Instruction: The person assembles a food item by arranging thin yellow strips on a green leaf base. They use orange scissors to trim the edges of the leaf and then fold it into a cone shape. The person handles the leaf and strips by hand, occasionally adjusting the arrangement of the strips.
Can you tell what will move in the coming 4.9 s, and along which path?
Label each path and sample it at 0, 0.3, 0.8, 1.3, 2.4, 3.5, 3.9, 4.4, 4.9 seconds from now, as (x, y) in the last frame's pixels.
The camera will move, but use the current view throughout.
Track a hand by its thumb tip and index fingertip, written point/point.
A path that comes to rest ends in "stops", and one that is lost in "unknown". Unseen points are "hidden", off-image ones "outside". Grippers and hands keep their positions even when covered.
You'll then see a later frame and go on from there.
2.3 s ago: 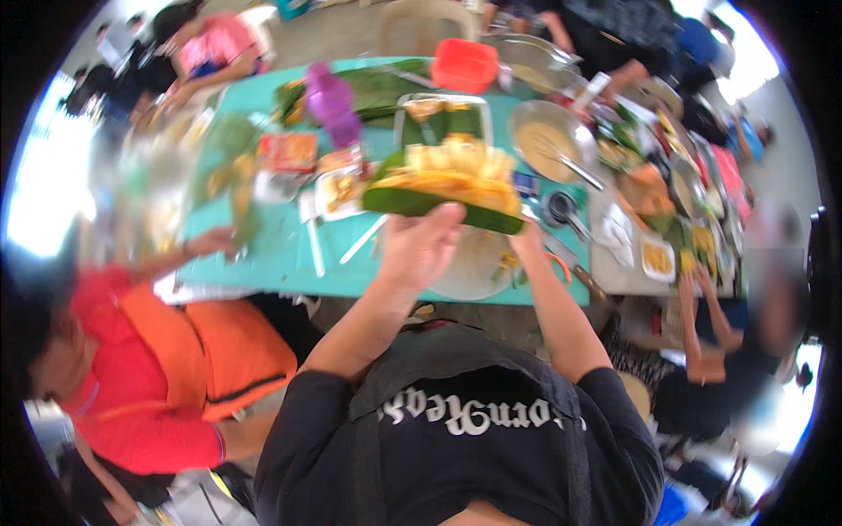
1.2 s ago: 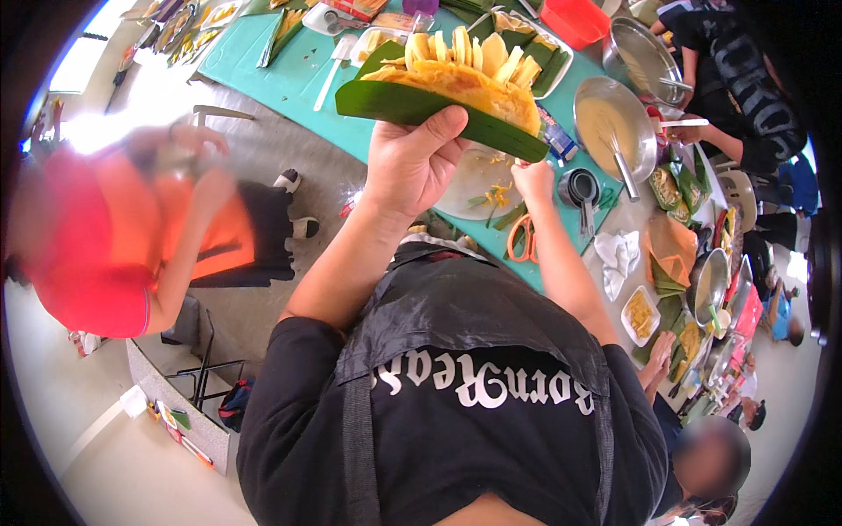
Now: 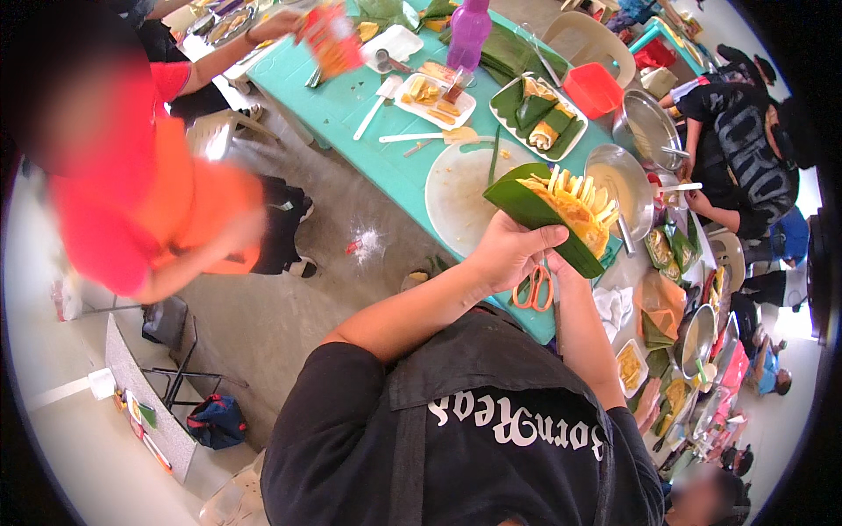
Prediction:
green banana leaf holding a folded crepe with yellow strips: (555, 213) (565, 227) (558, 225) (565, 234) (577, 242) (575, 237) (573, 233) (587, 234) (597, 236)
thin pale yellow cheese strip: hidden hidden (646, 234) (682, 293) (650, 306) (638, 313) (641, 299) (652, 287) (658, 284)
left hand: (560, 233)/(563, 199) (567, 247)/(570, 209) (554, 247)/(561, 199) (556, 256)/(565, 202) (564, 264)/(580, 205) (565, 262)/(583, 208) (565, 258)/(581, 206) (578, 259)/(595, 208) (589, 258)/(605, 212)
right hand: (574, 209)/(560, 188) (576, 219)/(564, 197) (647, 233)/(650, 229) (680, 296)/(692, 282) (644, 312)/(660, 300) (634, 321)/(649, 311) (641, 306)/(656, 299) (653, 298)/(662, 288) (656, 293)/(663, 283)

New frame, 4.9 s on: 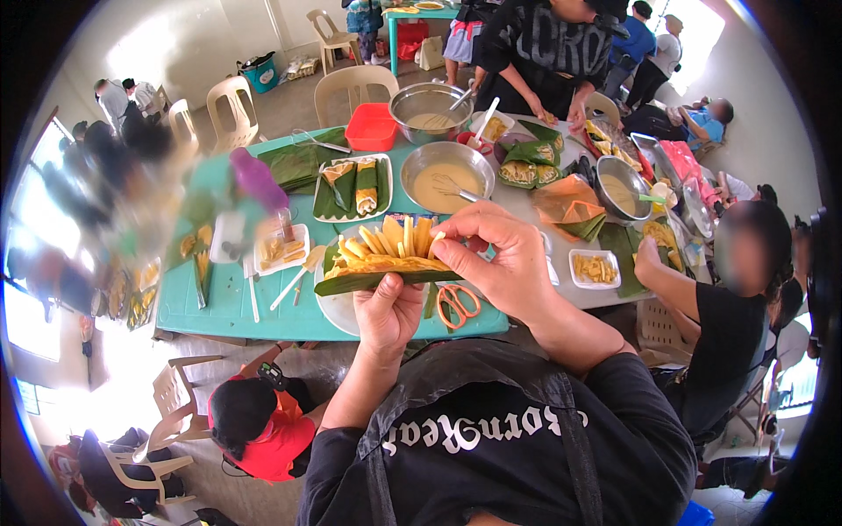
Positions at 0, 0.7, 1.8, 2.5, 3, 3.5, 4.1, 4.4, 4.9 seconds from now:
green banana leaf holding a folded crepe with yellow strips: (385, 259) (391, 255) (339, 280) (330, 299) (334, 295) (350, 277) (374, 264) (386, 260) (394, 252)
thin pale yellow cheese strip: (435, 243) (430, 232) (364, 247) (360, 272) (367, 266) (383, 246) (417, 238) hidden hidden
thin pale yellow cheese strip: hidden hidden hidden hidden hidden (415, 243) (448, 208) (434, 230) (438, 227)
left hand: (391, 278)/(377, 239) (392, 273)/(385, 237) (332, 295)/(313, 267) (332, 319)/(316, 289) (339, 312)/(323, 285) (353, 290)/(339, 263) (376, 280)/(361, 244) (386, 278)/(377, 239) (395, 270)/(384, 231)
right hand: (441, 250)/(441, 237) (439, 233)/(436, 220) (406, 245)/(408, 245) (410, 279)/(410, 269) (406, 276)/(406, 271) (422, 242)/(416, 237) (447, 212)/(443, 180) (439, 237)/(432, 209) (440, 234)/(434, 215)

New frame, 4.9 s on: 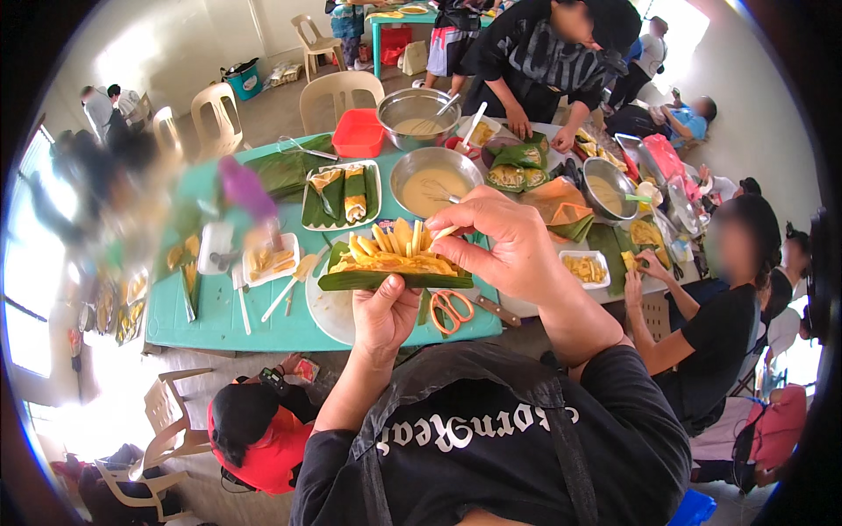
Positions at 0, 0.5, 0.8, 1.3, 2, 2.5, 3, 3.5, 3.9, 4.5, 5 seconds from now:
green banana leaf holding a folded crepe with yellow strips: (393, 260) (397, 253) (397, 251) (397, 250) (397, 256) (397, 259) (395, 256) (401, 255) (403, 255) (345, 274) (345, 291)
thin pale yellow cheese strip: (442, 235) (435, 240) (438, 233) (442, 228) (445, 236) (433, 248) (427, 245) (436, 233) (455, 215) (422, 271) (414, 265)
left hand: (396, 279)/(382, 240) (399, 271)/(388, 233) (400, 271)/(389, 231) (398, 270)/(388, 232) (399, 277)/(390, 236) (399, 280)/(386, 239) (396, 275)/(389, 238) (404, 275)/(397, 238) (401, 272)/(396, 237) (344, 284)/(325, 259) (345, 303)/(333, 278)
right hand: (443, 242)/(438, 223) (442, 242)/(438, 229) (442, 238)/(435, 222) (442, 236)/(442, 218) (448, 245)/(443, 227) (442, 252)/(440, 239) (435, 251)/(436, 238) (439, 234)/(428, 216) (470, 200)/(462, 179) (424, 262)/(424, 262) (406, 271)/(407, 268)

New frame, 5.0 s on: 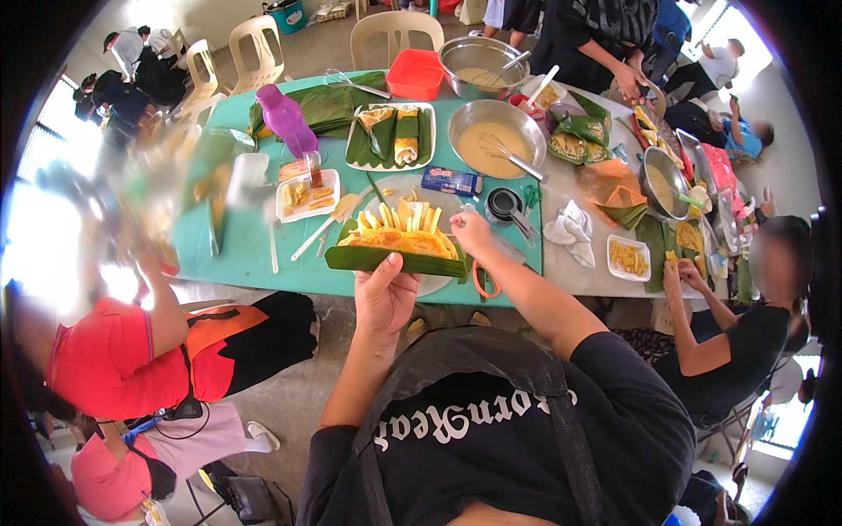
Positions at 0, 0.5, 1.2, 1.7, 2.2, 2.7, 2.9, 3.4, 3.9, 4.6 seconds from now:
green banana leaf holding a folded crepe with yellow strips: (396, 243) (431, 233) (459, 222) (460, 218) (464, 216) (472, 219) (474, 221) (478, 220) (485, 227) (523, 226)
thin pale yellow cheese strip: (469, 223) (465, 213) (494, 209) (500, 206) (503, 204) (514, 210) (516, 211) (519, 211) (528, 222) (550, 226)
left hand: (395, 256)/(383, 226) (431, 245)/(429, 212) (458, 236)/(460, 204) (460, 230)/(460, 199) (463, 229)/(464, 199) (471, 231)/(473, 201) (473, 234)/(475, 203) (474, 232)/(480, 200) (482, 236)/(485, 207) (506, 228)/(516, 202)
right hand: (452, 224)/(453, 221) (474, 199)/(460, 192) (504, 213)/(504, 206) (509, 221)/(505, 206) (514, 212)/(519, 202) (524, 220)/(530, 212) (528, 222)/(532, 214) (533, 218)/(536, 211) (553, 197)/(542, 190) (585, 279)/(582, 271)

